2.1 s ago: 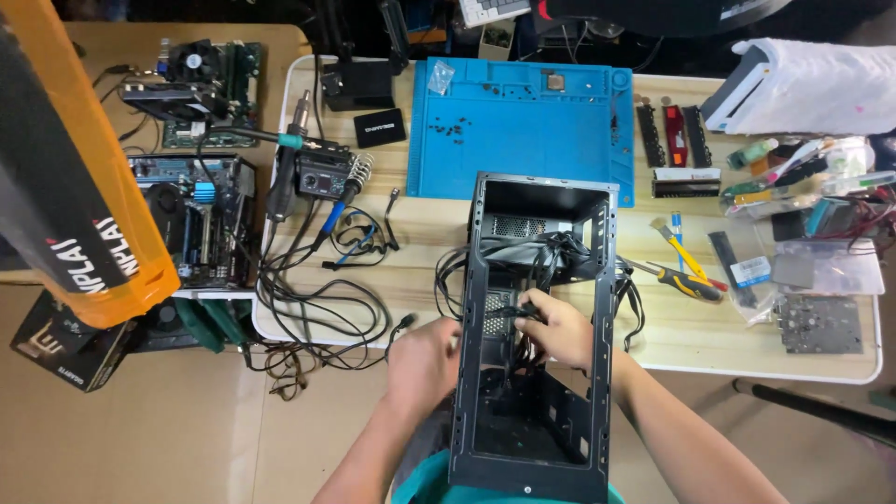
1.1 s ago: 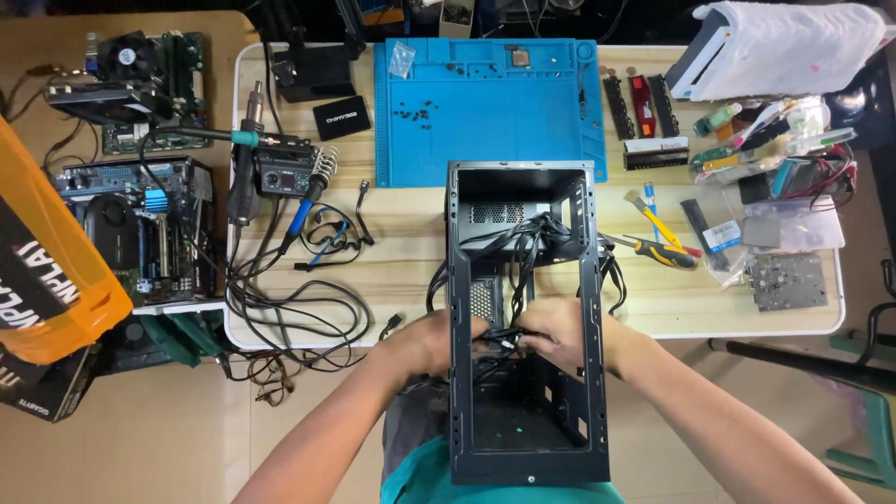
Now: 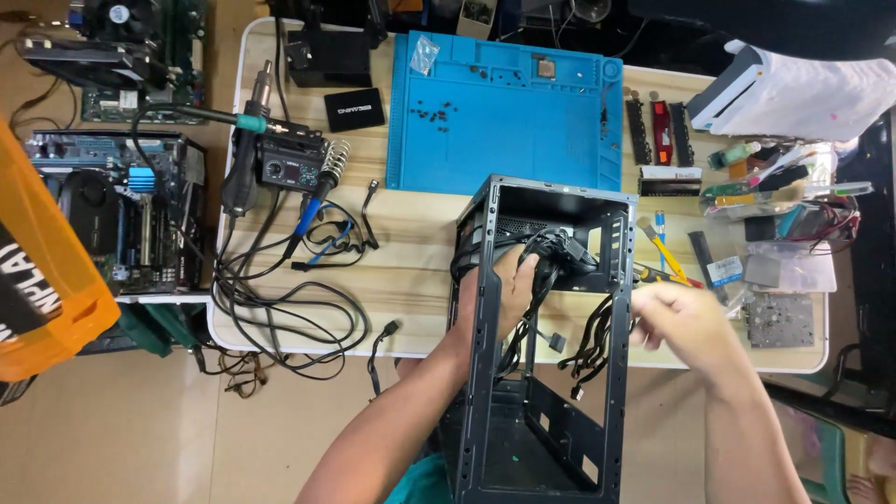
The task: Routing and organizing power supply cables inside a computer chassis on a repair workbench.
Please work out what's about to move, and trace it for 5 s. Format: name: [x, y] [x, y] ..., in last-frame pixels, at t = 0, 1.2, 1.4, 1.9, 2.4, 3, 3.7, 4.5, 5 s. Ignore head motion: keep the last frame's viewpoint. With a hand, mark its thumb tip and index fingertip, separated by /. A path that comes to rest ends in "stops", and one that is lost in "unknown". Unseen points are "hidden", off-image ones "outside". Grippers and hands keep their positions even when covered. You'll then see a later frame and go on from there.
black power supply cable bundle: [549, 277] [567, 264] [564, 262] [545, 244] [584, 263] [604, 262] [581, 265] stops
left hand: [533, 256]/[523, 272] [558, 277]/[561, 242] [556, 268]/[561, 237] [574, 264]/[578, 239] [575, 243]/[578, 233] [595, 265]/[602, 240] [555, 274]/[546, 216] [595, 258]/[549, 214] [579, 261]/[569, 218]
right hand: [637, 305]/[627, 329] [659, 238]/[651, 224] [599, 279]/[598, 252] [582, 276]/[591, 253] [616, 261]/[612, 234] [602, 258]/[607, 249] [669, 308]/[673, 316] [626, 254]/[628, 255] [669, 319]/[667, 323]

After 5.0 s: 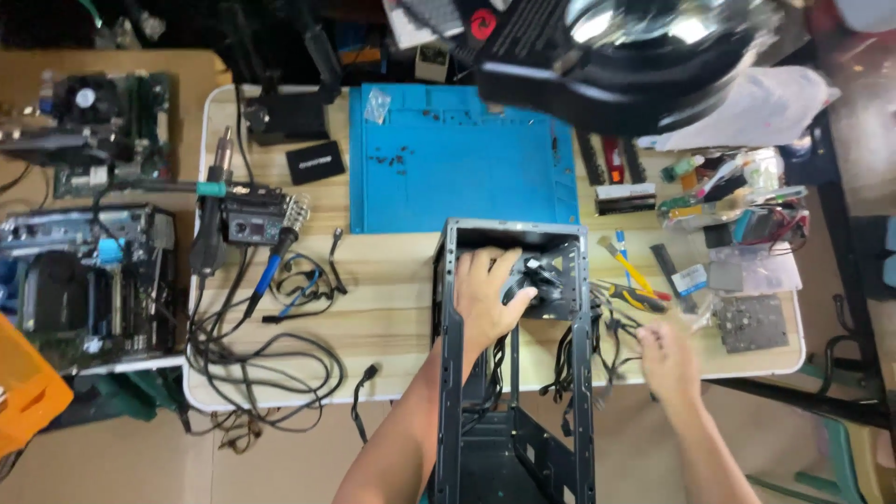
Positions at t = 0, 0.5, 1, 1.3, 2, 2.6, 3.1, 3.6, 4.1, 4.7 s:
black power supply cable bundle: [543, 291] [545, 297] [550, 298] [554, 304] [552, 294] [558, 297] [565, 300] [570, 314] [591, 325] [570, 310]
left hand: [534, 288]/[519, 248] [524, 290]/[541, 262] [528, 288]/[546, 265] [528, 295]/[553, 266] [538, 291]/[542, 270] [557, 304]/[556, 279] [564, 309]/[559, 298] [563, 306]/[553, 300] [558, 308]/[546, 299] [550, 289]/[567, 280]
right hand: [638, 333]/[638, 337] [563, 287]/[551, 277] [560, 293]/[560, 290] [602, 295]/[605, 295] [594, 317]/[586, 303] [584, 313]/[569, 289] [593, 311]/[594, 298] [587, 332]/[596, 323] [606, 339]/[620, 340] [623, 340]/[617, 322]

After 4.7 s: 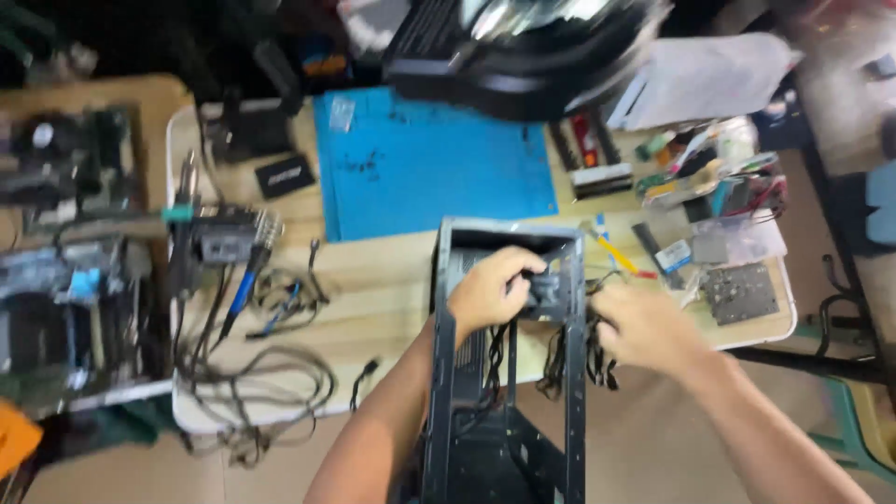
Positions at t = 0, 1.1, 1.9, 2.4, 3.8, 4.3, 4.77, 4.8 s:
left hand: [527, 284]/[542, 273] [534, 267]/[538, 264] [541, 279]/[541, 272] [535, 277]/[540, 276] [541, 272]/[543, 257] [541, 269]/[549, 259] [550, 274]/[552, 263] [549, 275]/[551, 263]
right hand: [608, 326]/[601, 308] [582, 282]/[586, 279] [587, 290]/[602, 310] [645, 324]/[636, 308] [566, 291]/[566, 304] [591, 293]/[602, 290] [600, 289]/[604, 285] [599, 287]/[608, 287]

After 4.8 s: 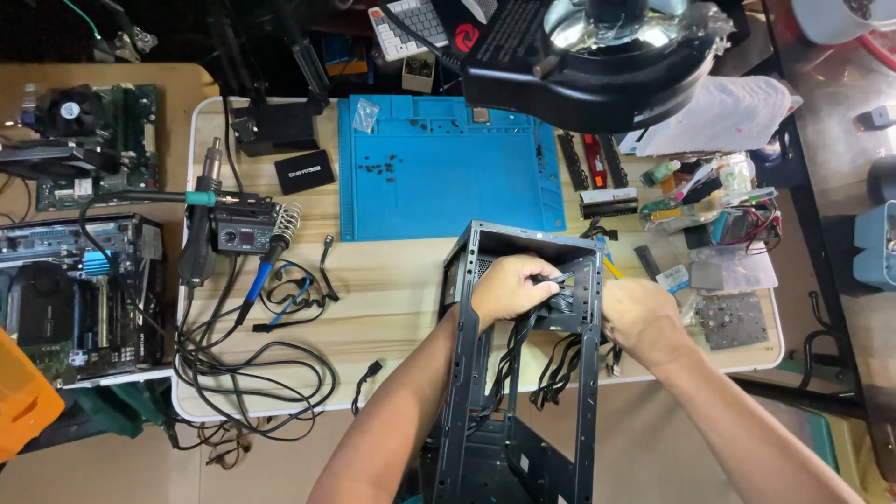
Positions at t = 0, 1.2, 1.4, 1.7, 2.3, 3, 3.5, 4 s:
black computer case: [518, 367] [513, 372] [517, 367] [515, 369] [521, 375] [522, 375] [528, 371] [531, 386]
left hand: [560, 288]/[562, 276] [556, 289]/[564, 286] [555, 288]/[565, 286] [554, 288]/[564, 285] [555, 313]/[562, 284] [560, 307]/[566, 292] [523, 346]/[510, 316] [520, 348]/[518, 341]
right hand: [605, 304]/[613, 304] [708, 394]/[711, 409] [679, 394]/[673, 392] [600, 289]/[594, 280] [580, 350]/[602, 308] [594, 325]/[597, 310] [583, 322]/[601, 314] [605, 340]/[609, 333]

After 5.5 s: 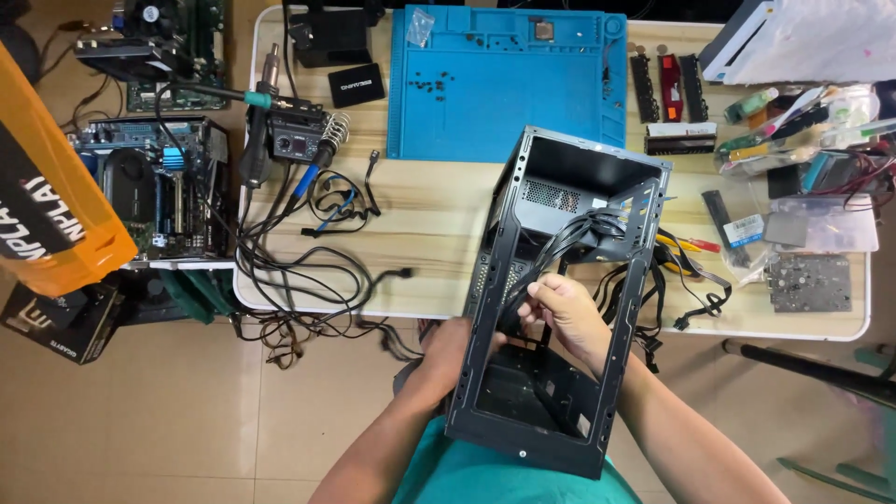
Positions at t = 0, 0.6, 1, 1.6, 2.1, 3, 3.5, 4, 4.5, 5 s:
black power supply cable bundle: [563, 252] [560, 248] [565, 253] [591, 257] [592, 250] [597, 254] [604, 256] [604, 246] [608, 265] [611, 261]
left hand: [500, 335]/[499, 322] [406, 345]/[416, 363] [393, 292]/[401, 277] [505, 287]/[510, 287] [547, 251]/[561, 252] [564, 286]/[561, 268] [556, 198]/[577, 194] [575, 263]/[578, 262] [617, 212]/[620, 213] [614, 196]/[616, 208]
right hand: [527, 286]/[526, 294] [513, 278]/[515, 309] [526, 299]/[531, 318] [682, 254]/[673, 258] [625, 229]/[624, 223] [660, 234]/[667, 220] [720, 384]/[715, 374] [680, 342]/[678, 343] [619, 251]/[628, 247] [631, 245]/[631, 222]

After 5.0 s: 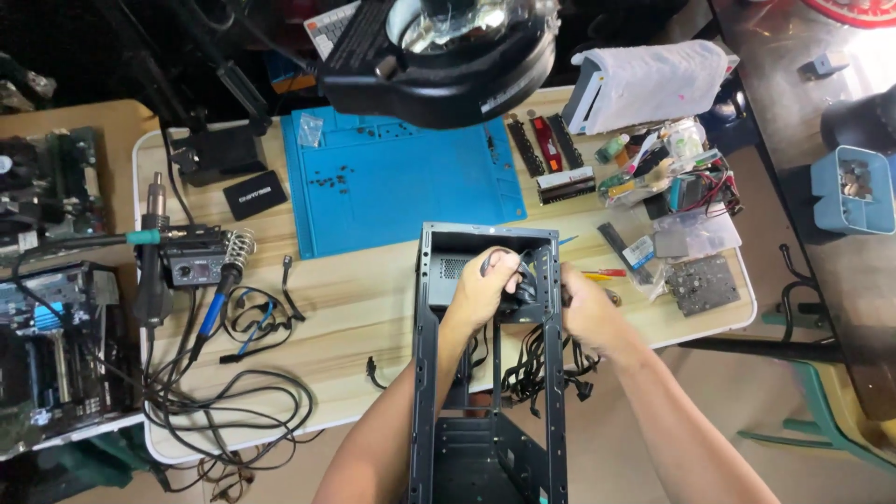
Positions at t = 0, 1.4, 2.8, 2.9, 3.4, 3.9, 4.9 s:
black power supply cable bundle: [529, 316] [544, 322] [536, 334] [537, 338] [547, 336] [563, 341] [564, 348]
left hand: [516, 257]/[521, 266] [523, 298]/[525, 262] [525, 277]/[526, 280] [527, 276]/[526, 281] [533, 278]/[529, 282] [538, 283]/[536, 284] [547, 292]/[545, 289]
right hand: [543, 297]/[537, 275] [629, 299]/[621, 300] [573, 281]/[577, 286] [575, 282]/[581, 288] [616, 293]/[615, 283] [617, 330]/[601, 326] [592, 318]/[590, 327]

